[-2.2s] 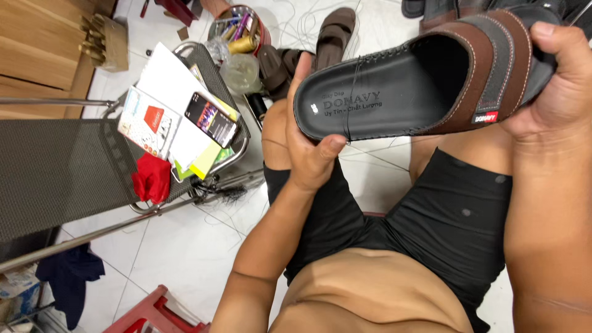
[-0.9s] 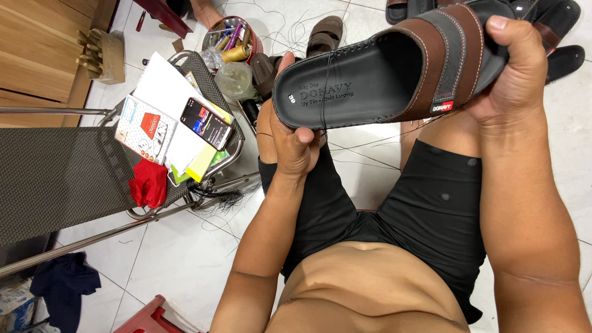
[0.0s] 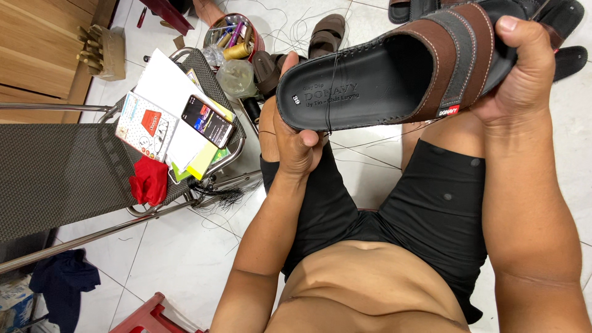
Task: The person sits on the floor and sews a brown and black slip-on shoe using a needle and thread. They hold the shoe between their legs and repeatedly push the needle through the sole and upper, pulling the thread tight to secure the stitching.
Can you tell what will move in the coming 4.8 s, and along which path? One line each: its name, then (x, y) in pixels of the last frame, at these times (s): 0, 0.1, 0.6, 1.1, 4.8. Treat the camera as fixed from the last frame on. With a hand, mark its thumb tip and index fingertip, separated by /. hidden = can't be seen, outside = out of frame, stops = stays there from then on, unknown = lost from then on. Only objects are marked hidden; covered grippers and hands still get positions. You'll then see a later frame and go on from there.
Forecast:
brown and black slip-on sandal: (398, 74) (398, 74) (399, 74) (400, 73) (402, 136)
black sewing thread: (329, 98) (330, 98) (332, 98) (333, 98) (309, 138)
left hand: (310, 144)/(292, 62) (310, 144)/(294, 63) (309, 144)/(295, 62) (310, 144)/(296, 62) (347, 182)/(352, 144)
right hand: (505, 29)/(498, 34) (506, 29)/(495, 17) (507, 29)/(500, 25) (508, 28)/(501, 31) unknown

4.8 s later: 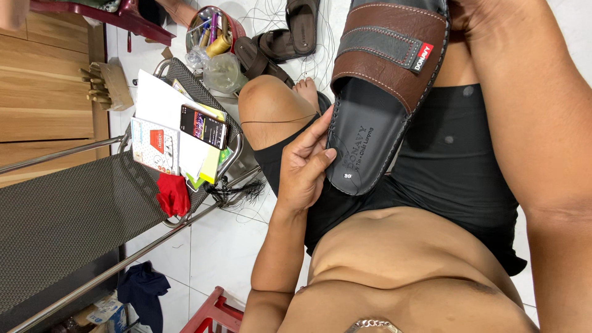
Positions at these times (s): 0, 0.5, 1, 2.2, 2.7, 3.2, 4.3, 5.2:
brown and black slip-on sandal: (382, 91) (382, 88) (354, 77) (350, 171) (345, 158) (354, 157) (378, 155) (389, 153)
wooden-handled sewing awl: hidden hidden hidden (456, 140) (466, 124) (480, 115) (489, 131) hidden
black sewing thread: (282, 121) (282, 119) (268, 115) (346, 155) (352, 138) (366, 132) (405, 139) hidden
left hand: (334, 156)/(330, 114) (333, 155)/(329, 113) (275, 127)/(265, 99) (374, 107)/(380, 117) (357, 94)/(386, 108) (373, 104)/(375, 100) (384, 126)/(398, 80) (399, 116)/(406, 95)

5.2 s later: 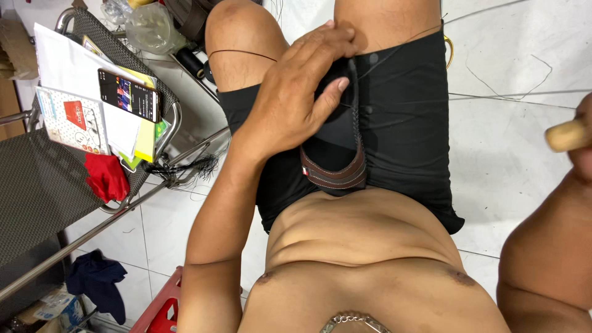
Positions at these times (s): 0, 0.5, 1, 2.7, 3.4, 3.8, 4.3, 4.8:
brown and black slip-on sandal: (336, 125) (337, 128) (340, 111) (338, 119) (345, 108) (349, 107) (346, 108) (337, 123)
wooden-handled sewing awl: hidden hidden hidden (572, 130) (371, 111) (374, 112) (443, 113) (557, 114)
black sewing thread: hidden hidden (374, 103) (374, 103) (349, 102) (352, 102) (438, 110) (335, 126)
left hand: (345, 81)/(353, 54) (344, 85)/(347, 72) (349, 123)/(357, 70) (346, 97)/(330, 93) (363, 125)/(333, 110) (360, 130)/(335, 110) (358, 122)/(332, 112) (293, 154)/(291, 163)

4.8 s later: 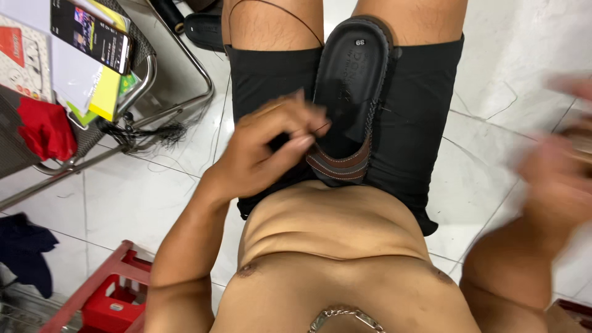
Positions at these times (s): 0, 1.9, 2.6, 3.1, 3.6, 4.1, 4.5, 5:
brown and black slip-on sandal: (348, 102) (348, 102) (348, 102) (348, 102) (348, 102) (348, 102) (345, 122) (340, 125)
wooden-handled sewing awl: (579, 143) outside outside (463, 139) (511, 125) (411, 131) (426, 124) (513, 106)
black sewing thread: (356, 118) (572, 155) (463, 154) (269, 145) (389, 126) (365, 135) (389, 122) (442, 115)
left hand: (308, 142)/(302, 151) (443, 111)/(433, 71) (241, 77)/(244, 83) outside (237, 108)/(202, 61) (387, 212)/(377, 209) (396, 78)/(395, 42) (365, 124)/(379, 56)
right hand: (509, 130)/(541, 113) outside outside (431, 123)/(444, 108) (498, 125)/(495, 135) (385, 128)/(372, 122) (397, 131)/(390, 130) (508, 74)/(508, 65)

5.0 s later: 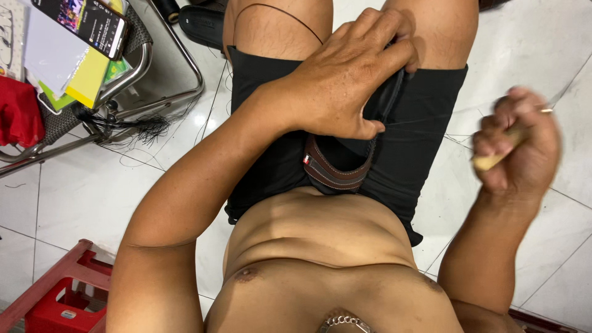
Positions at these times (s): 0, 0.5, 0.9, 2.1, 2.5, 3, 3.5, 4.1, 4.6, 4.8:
brown and black slip-on sandal: (350, 137) (355, 133) (349, 132) (347, 134) (346, 134) (350, 131) (369, 105) stops
wooden-handled sewing awl: (513, 137) (402, 139) (392, 133) (393, 133) (432, 172) (458, 150) (485, 127) (441, 171) (475, 160) (488, 156)
black sewing thread: (449, 138) (462, 115) (462, 115) (462, 115) (406, 139) (393, 131) (379, 123) (391, 154) (334, 206) (327, 214)
left hand: (380, 139)/(407, 75) (432, 83)/(410, 76) (421, 83)/(406, 76) (417, 84)/(405, 79) (414, 81)/(404, 79) (418, 89)/(404, 71) (366, 136)/(348, 142) (377, 168)/(389, 166) (393, 264)/(389, 274) (417, 318)/(418, 303)
right hand: (511, 108)/(513, 99) (407, 165)/(405, 139) (398, 158)/(395, 133) (402, 158)/(395, 133) (443, 176)/(458, 136) unknown

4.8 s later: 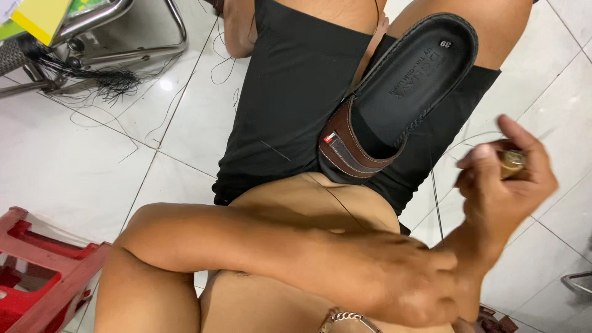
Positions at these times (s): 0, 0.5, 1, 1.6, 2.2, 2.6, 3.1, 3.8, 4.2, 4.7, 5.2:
brown and black slip-on sandal: (396, 98) (396, 98) (396, 98) (396, 98) (394, 109) (368, 118) (364, 129) (377, 125) (382, 126) (385, 126) (387, 124)
wooden-handled sewing awl: (509, 164) (547, 229) (503, 171) (535, 145) (489, 148) (458, 151) (442, 138) (475, 176) (428, 139) (464, 159) (430, 135)
black sewing thread: (347, 208) (419, 264) (363, 104) (505, 130) (491, 123) (419, 120) (377, 131) (434, 124) stops
left hand: (440, 319)/(436, 303) (297, 228)/(259, 251) outside (404, 106)/(434, 44) (493, 92)/(538, 44) (439, 90)/(442, 55) (436, 94)/(438, 66) (506, 88)/(461, 85) (512, 84)/(471, 81) (512, 88)/(477, 80) (517, 88)/(479, 82)
right hand: (487, 148)/(504, 126) (590, 226)/outside (481, 154)/(503, 141) (511, 131)/(508, 130) (516, 170)/(530, 161) (432, 137)/(433, 131) (438, 131)/(426, 120) (467, 182)/(497, 144) (424, 165)/(433, 139) (462, 161)/(483, 131) (428, 163)/(435, 137)

